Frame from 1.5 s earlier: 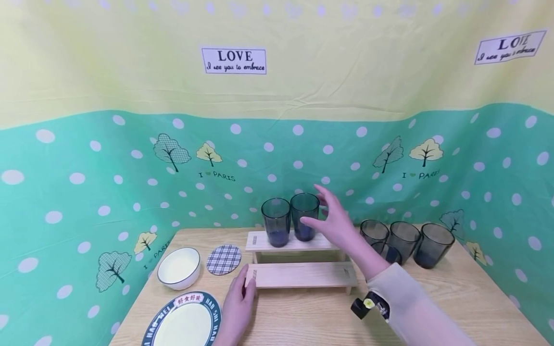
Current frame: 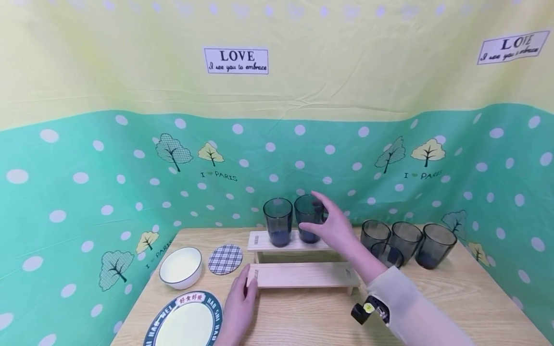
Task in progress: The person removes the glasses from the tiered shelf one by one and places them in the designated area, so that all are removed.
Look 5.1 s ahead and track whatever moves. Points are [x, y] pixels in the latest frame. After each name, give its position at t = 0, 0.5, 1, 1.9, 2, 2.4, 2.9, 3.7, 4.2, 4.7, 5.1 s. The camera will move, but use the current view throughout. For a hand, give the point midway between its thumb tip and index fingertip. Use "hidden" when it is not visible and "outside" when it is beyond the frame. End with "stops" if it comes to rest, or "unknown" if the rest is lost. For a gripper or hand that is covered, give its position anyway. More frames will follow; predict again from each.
dark translucent glass: [309, 217] [319, 222] [334, 235] [386, 252] [392, 254] [420, 261] [429, 265] [419, 266] stops
right hand: [304, 208] [314, 213] [328, 225] [382, 242] [390, 243] [418, 248] [431, 251] [420, 253] [415, 254] [413, 254] [417, 245]

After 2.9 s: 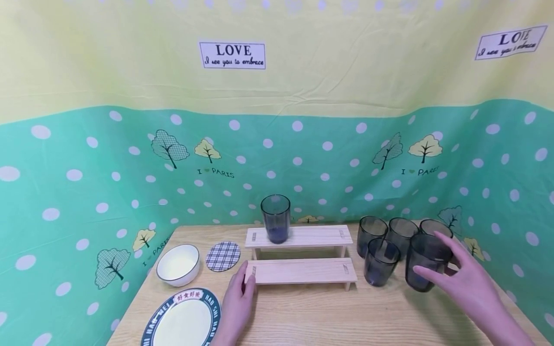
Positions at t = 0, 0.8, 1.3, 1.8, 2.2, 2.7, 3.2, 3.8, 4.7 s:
dark translucent glass: [426, 261] [417, 261] [414, 260] stops
right hand: [427, 247] [416, 249] [412, 250] [410, 250] [414, 241] [380, 221] [329, 212] [291, 210] [269, 208]

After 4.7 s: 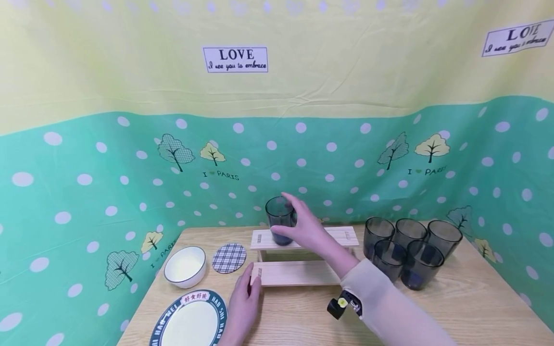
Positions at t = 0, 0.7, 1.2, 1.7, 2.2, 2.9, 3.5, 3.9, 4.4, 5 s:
dark translucent glass: [280, 220] [282, 221] [298, 224] [326, 228] [358, 228] [415, 232] [463, 246] [474, 257] [469, 263] [460, 267]
right hand: [273, 210] [275, 210] [292, 213] [320, 218] [355, 215] [417, 217] [466, 226] [481, 238] [476, 248] [461, 250]

